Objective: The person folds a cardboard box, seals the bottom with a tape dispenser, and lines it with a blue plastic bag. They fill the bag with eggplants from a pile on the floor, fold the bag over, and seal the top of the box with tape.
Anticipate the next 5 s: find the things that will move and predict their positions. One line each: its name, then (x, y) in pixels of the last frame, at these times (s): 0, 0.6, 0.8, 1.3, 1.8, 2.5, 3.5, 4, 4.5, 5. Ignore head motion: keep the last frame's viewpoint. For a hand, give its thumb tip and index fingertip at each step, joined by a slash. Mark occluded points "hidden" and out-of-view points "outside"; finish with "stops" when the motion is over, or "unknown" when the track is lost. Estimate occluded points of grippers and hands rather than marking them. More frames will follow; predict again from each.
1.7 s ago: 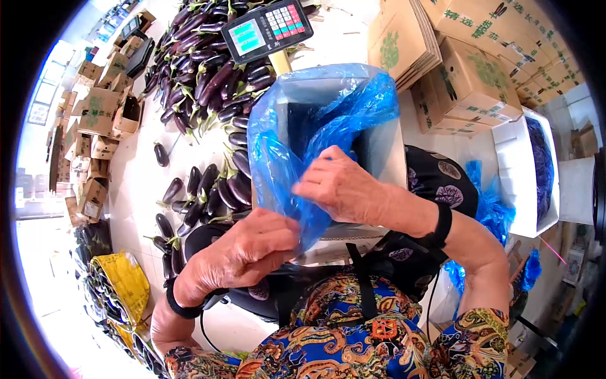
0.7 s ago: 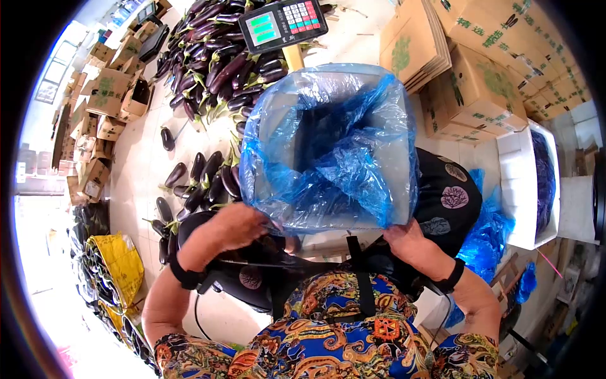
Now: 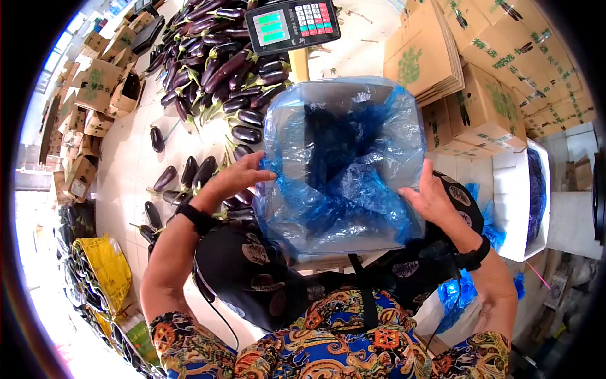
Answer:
blue plastic bag: (343, 169) (336, 177) (335, 178) (342, 181) (336, 147) (336, 146) (331, 143) (329, 146) (330, 153) (322, 154)
open cardboard box: (343, 171) (335, 179) (334, 180) (341, 184) (343, 162) (340, 155) (337, 155) (337, 155) (340, 160) (330, 161)
small dark eggplant: hidden hidden hidden hidden (236, 254) (212, 254) (215, 251) (218, 251) stops
fat scarred purple eggplant: hidden hidden hidden hidden (237, 189) (237, 189) (237, 189) (237, 189) (238, 178) (214, 198)
left hand: (276, 175)/(272, 159) (272, 192)/(279, 180) (275, 195)/(280, 185) (277, 192)/(286, 179) (252, 273)/(255, 270) (224, 256)/(222, 259) (217, 257)/(209, 258) (205, 211)/(201, 208) (249, 190)/(228, 183) (202, 217)/(215, 200)
right hand: (402, 189)/(419, 162) (405, 199)/(420, 178) (403, 207)/(409, 185) (352, 202)/(350, 202) (347, 183)/(344, 168) (341, 187)/(340, 173) (335, 206)/(333, 195) (330, 206)/(328, 197) (329, 198)/(327, 191) (324, 178)/(325, 174)

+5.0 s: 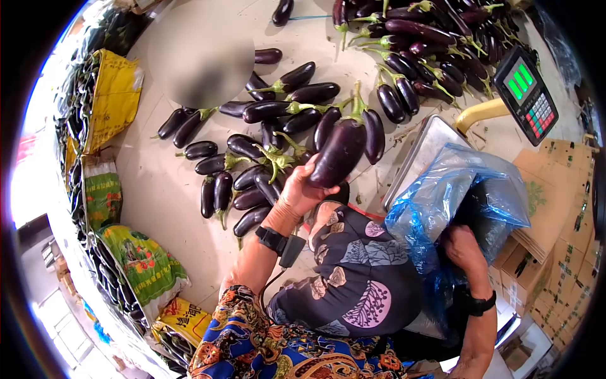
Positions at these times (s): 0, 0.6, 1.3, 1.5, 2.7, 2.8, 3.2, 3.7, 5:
blue plastic bag: (454, 213) (467, 214) (467, 214) (467, 214) (467, 214) (467, 214) (467, 209) (461, 217) (451, 207)
fat scarred purple eggplant: (339, 153) (378, 173) (407, 192) (400, 191) (372, 172) (364, 162) (349, 133) hidden (344, 140)
long purple eggplant: (373, 135) (373, 135) (373, 135) (373, 135) (373, 135) (373, 135) (373, 135) (395, 128) (468, 222)
left hand: (312, 165)/(333, 151) (331, 160)/(373, 173) (374, 198)/(400, 175) (367, 191)/(393, 177) (348, 163)/(376, 175) (345, 158)/(367, 165) (352, 152)/(336, 134) (388, 123)/(403, 114) (329, 172)/(329, 162)
right hand: (442, 236)/(443, 230) (446, 246)/(444, 232) (426, 203)/(426, 170) (423, 201)/(421, 170) (408, 169)/(405, 153) (410, 177)/(412, 160) (416, 203)/(421, 182) (406, 205)/(408, 194) (470, 237)/(467, 227)

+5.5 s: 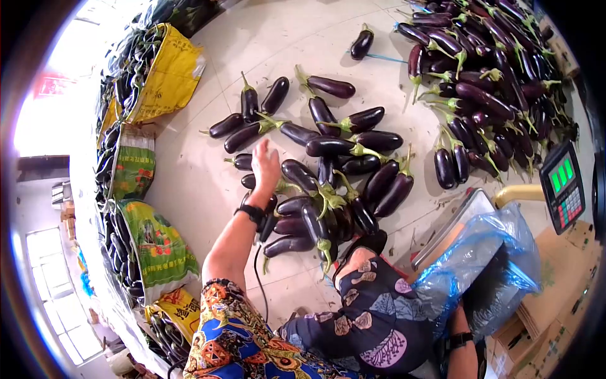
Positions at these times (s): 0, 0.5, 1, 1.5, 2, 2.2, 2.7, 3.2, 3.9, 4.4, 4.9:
glossy dark eggplant: (275, 96) (277, 94) (297, 128) (367, 146) (515, 308) (486, 295) hidden hidden hidden hidden hidden
short dark eggplant: (249, 104) (249, 104) (249, 104) (249, 104) (249, 104) (249, 104) (249, 104) (253, 103) (481, 235) (465, 328) hidden
long-stemmed purple eggplant: (242, 137) (242, 137) (300, 155) (296, 148) stops
left hand: (275, 152)/(267, 140) (283, 112)/(265, 100) (293, 143)/(282, 134) (327, 142)/(363, 173) (477, 292)/(486, 274) (388, 192)/(392, 182) (253, 123)/(240, 116) (264, 112)/(248, 116) (444, 241)/(458, 240) (456, 256)/(463, 237) (334, 241)/(337, 234)
right hand: (447, 297)/(447, 290) (442, 299)/(443, 296) (440, 302)/(441, 298) (459, 289)/(461, 283) (513, 313)/(518, 290) (486, 289)/(491, 281) (460, 293)/(466, 286) (457, 304)/(462, 298) (528, 319)/(532, 268) (480, 307)/(489, 298) (440, 287)/(439, 283)

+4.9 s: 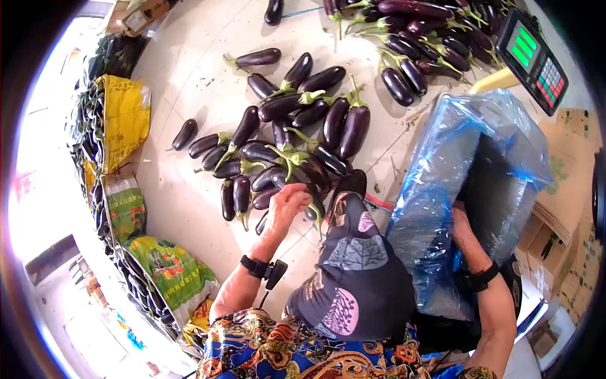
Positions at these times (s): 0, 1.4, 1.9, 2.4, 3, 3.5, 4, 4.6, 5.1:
plump dark eggplant: (282, 132) (299, 122) (300, 114) stops
reddish purple eggplant: (314, 172) (314, 172) (314, 172) (314, 172) (461, 238) (454, 240) hidden hidden hidden
slender purple eggplant: (264, 199) (264, 199) (264, 199) (264, 199) (264, 199) (264, 199) (264, 199) (283, 215) (287, 218)
left hand: (301, 194)/(305, 187) (275, 136)/(295, 118) (304, 153)/(308, 132) (293, 164)/(300, 151) (434, 194)/(476, 177) (320, 142)/(323, 135) (248, 214)/(244, 206) (282, 228)/(270, 224) (271, 255)/(284, 204)
right hand: (437, 208)/(436, 204) (461, 228)/(461, 218) (450, 238)/(449, 230) (455, 233)/(453, 224) (497, 226)/(476, 191) (466, 213)/(470, 211) (449, 221)/(450, 209) (474, 217)/(480, 206) (521, 219)/(529, 208)

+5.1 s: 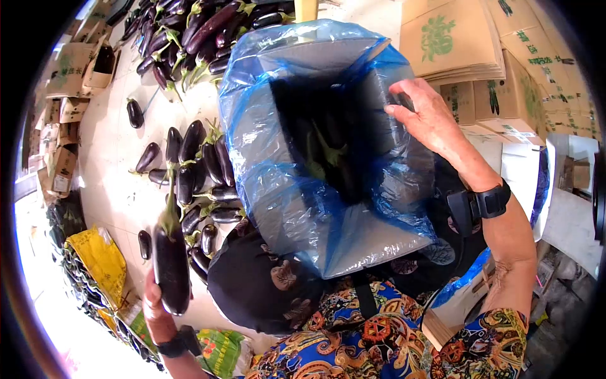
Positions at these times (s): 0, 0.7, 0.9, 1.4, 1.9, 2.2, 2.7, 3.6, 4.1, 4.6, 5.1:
slender purple eggplant: (171, 265) (336, 188) (323, 201) (352, 117) hidden hidden hidden hidden hidden hidden hidden
curved purple eggplant: hidden hidden hidden hidden hidden hidden (249, 262) (181, 255) (167, 223) (173, 240) (234, 171)
left hand: (154, 290)/(175, 257) (339, 206)/(322, 169) (287, 227)/(309, 180) (349, 121)/(352, 91) (338, 116)/(338, 92) (155, 179)/(154, 162) (254, 279)/(236, 266) (196, 286)/(182, 248) (187, 258)/(152, 217) (185, 172)/(121, 132) (298, 227)/(276, 154)
right hand: (388, 108)/(396, 89) (383, 123)/(406, 75) (383, 123)/(405, 76) (382, 122)/(405, 76) (385, 121)/(404, 78) (367, 163)/(359, 143) (372, 192)/(374, 188) (358, 210)/(348, 191) (318, 225)/(305, 199) (202, 263)/(122, 203) (216, 299)/(186, 112)

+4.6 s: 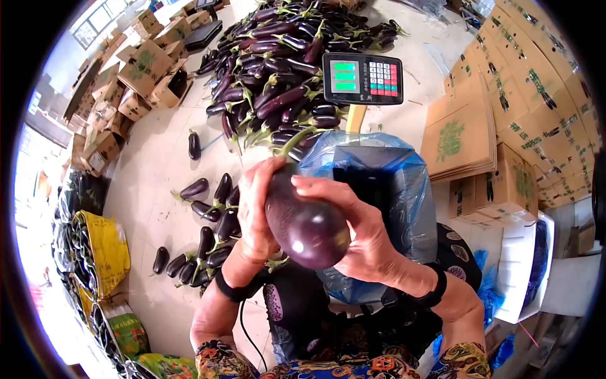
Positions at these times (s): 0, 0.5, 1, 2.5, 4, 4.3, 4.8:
curved purple eggplant: (307, 220) (360, 190) (375, 213) hidden hidden hidden hidden
long-stemmed purple eggplant: (205, 242) (205, 242) (205, 242) (205, 242) (351, 199) (348, 208) (380, 207)
left hand: (295, 199)/(276, 158) (355, 243)/(362, 197) (300, 225)/(301, 214) (195, 276)/(185, 271) (346, 241)/(355, 230) (262, 229)/(266, 221) (232, 288)/(230, 285)
right hand: (303, 245)/(305, 188) (343, 235)/(377, 170) (372, 186)/(376, 191) (365, 212)/(366, 181) (385, 181)/(371, 182) (345, 210)/(357, 194) (350, 219)/(352, 192)

